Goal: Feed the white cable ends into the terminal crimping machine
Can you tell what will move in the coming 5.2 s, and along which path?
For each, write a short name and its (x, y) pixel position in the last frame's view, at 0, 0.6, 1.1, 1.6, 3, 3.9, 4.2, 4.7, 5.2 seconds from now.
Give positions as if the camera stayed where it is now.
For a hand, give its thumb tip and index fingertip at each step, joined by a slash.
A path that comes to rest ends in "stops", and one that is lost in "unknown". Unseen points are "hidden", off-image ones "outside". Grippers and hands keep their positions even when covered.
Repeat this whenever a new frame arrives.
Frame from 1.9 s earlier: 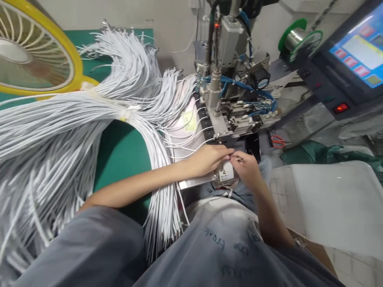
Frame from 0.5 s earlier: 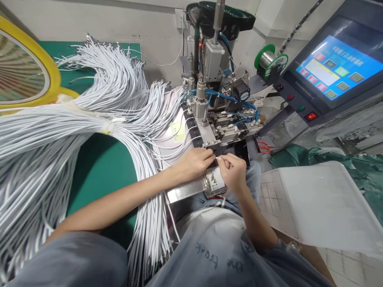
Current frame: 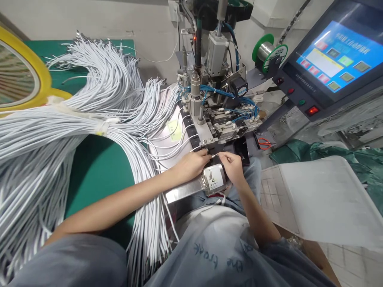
white cable: (214, 155) (211, 155) (210, 156) (208, 158) (180, 148) stops
white cable: (170, 217) (170, 217) (170, 217) (170, 217) (220, 172) (214, 159) (213, 162) (212, 159) (213, 155)
left hand: (209, 161)/(211, 162) (202, 160)/(212, 156) (202, 161)/(211, 156) (194, 162)/(195, 167) (219, 171)/(218, 170) (213, 161)/(213, 165) (213, 161)/(208, 168) (207, 158)/(206, 163) (206, 160)/(207, 160)
right hand: (220, 156)/(216, 159) (215, 154)/(214, 157) (214, 153)/(214, 156) (212, 152)/(216, 158) (213, 175)/(216, 180) (218, 158)/(214, 158) (214, 161)/(210, 162) (216, 158)/(215, 167) (220, 155)/(216, 156)

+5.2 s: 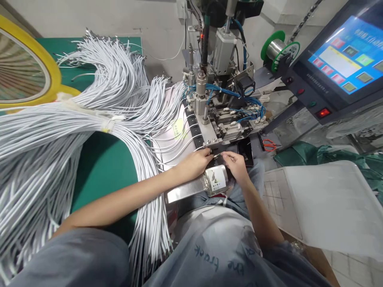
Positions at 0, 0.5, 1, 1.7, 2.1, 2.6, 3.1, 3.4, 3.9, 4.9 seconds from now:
white cable: (216, 155) (215, 157) (215, 158) (214, 159) (210, 159) (207, 156) (190, 158) stops
left hand: (209, 160)/(210, 160) (206, 161)/(214, 157) (206, 161)/(211, 159) (206, 161)/(211, 158) (200, 163)/(199, 168) (197, 160)/(196, 164) (184, 141)/(185, 145) (175, 132)/(177, 136) (179, 142)/(172, 151) (163, 228)/(170, 208)
right hand: (223, 155)/(219, 156) (218, 154)/(218, 156) (216, 154)/(217, 157) (215, 153)/(219, 158) (227, 151)/(227, 159) (211, 170)/(208, 174) (180, 192)/(173, 189) (165, 182)/(162, 175) (165, 180)/(162, 174) (178, 203)/(176, 202)

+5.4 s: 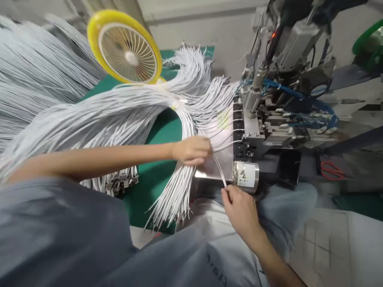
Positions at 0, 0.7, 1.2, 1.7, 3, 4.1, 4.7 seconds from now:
white cable: (221, 171) (239, 163) (247, 144) (249, 145) (250, 153) (250, 153) (244, 152)
white cable: (218, 172) (215, 182) stops
left hand: (205, 169)/(209, 167) (247, 160)/(239, 163) (245, 147)/(248, 152) (244, 147)/(249, 152) (241, 154)/(241, 155) (235, 155)/(248, 154) (230, 155)/(231, 157)
right hand: (225, 194)/(225, 201) (243, 173)/(242, 175) (255, 146)/(248, 156) (251, 146)/(246, 151) (256, 153)/(253, 157) (252, 151)/(253, 155) (256, 153)/(246, 153)

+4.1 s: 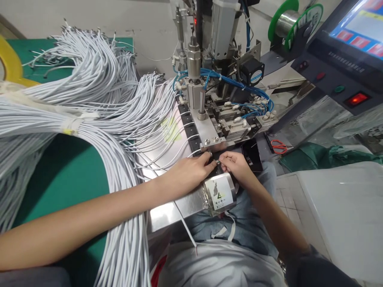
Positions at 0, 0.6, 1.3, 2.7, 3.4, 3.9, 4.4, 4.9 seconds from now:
white cable: (217, 163) (210, 165) (183, 147) stops
white cable: (186, 226) (186, 226) (179, 233) (219, 172) (216, 170) (217, 162) stops
left hand: (201, 171)/(214, 163) (195, 175)/(196, 177) (195, 169)/(196, 171) (206, 170)/(218, 173) (213, 171)/(216, 174) (203, 169)/(208, 166) (201, 170)/(216, 162) (201, 171)/(214, 163)
right hand: (218, 159)/(220, 164) (224, 161)/(212, 164) (182, 244)/(182, 233) (223, 172)/(223, 179) (222, 164)/(221, 177) (224, 161)/(221, 161) (220, 162)/(221, 166) (218, 160)/(221, 165)

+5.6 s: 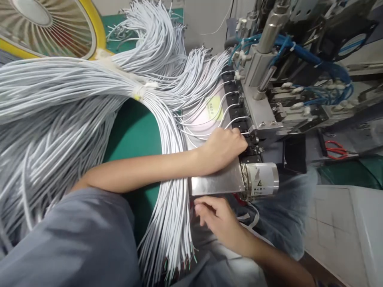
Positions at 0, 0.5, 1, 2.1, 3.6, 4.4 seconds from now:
white cable: (244, 136) (229, 120) stops
white cable: hidden (204, 202) (286, 144) (287, 141) (266, 142) (266, 141)
left hand: (233, 139)/(233, 143) (244, 146)/(240, 152) (263, 148)/(268, 147) (269, 148)/(271, 152) (244, 149)/(253, 146) (244, 149)/(255, 147)
right hand: (196, 209)/(193, 217) (208, 212)/(208, 218) (287, 144)/(281, 143) (276, 141)/(264, 145) (268, 141)/(264, 146) (264, 141)/(262, 144)

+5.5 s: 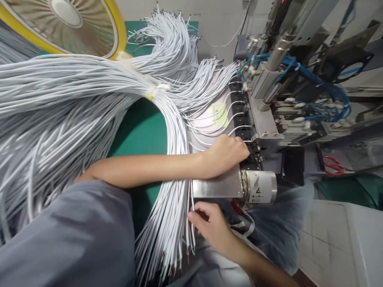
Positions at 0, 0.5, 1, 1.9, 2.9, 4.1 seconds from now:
white cable: (247, 143) hidden hidden (241, 126) stops
white cable: (193, 211) (231, 187) (287, 152) (272, 156) (271, 160) (269, 158)
right hand: (187, 215)/(190, 227) (253, 173)/(249, 172) (321, 154)/(291, 150) (279, 156)/(271, 165) (277, 160)/(269, 164) (274, 160)/(272, 170)

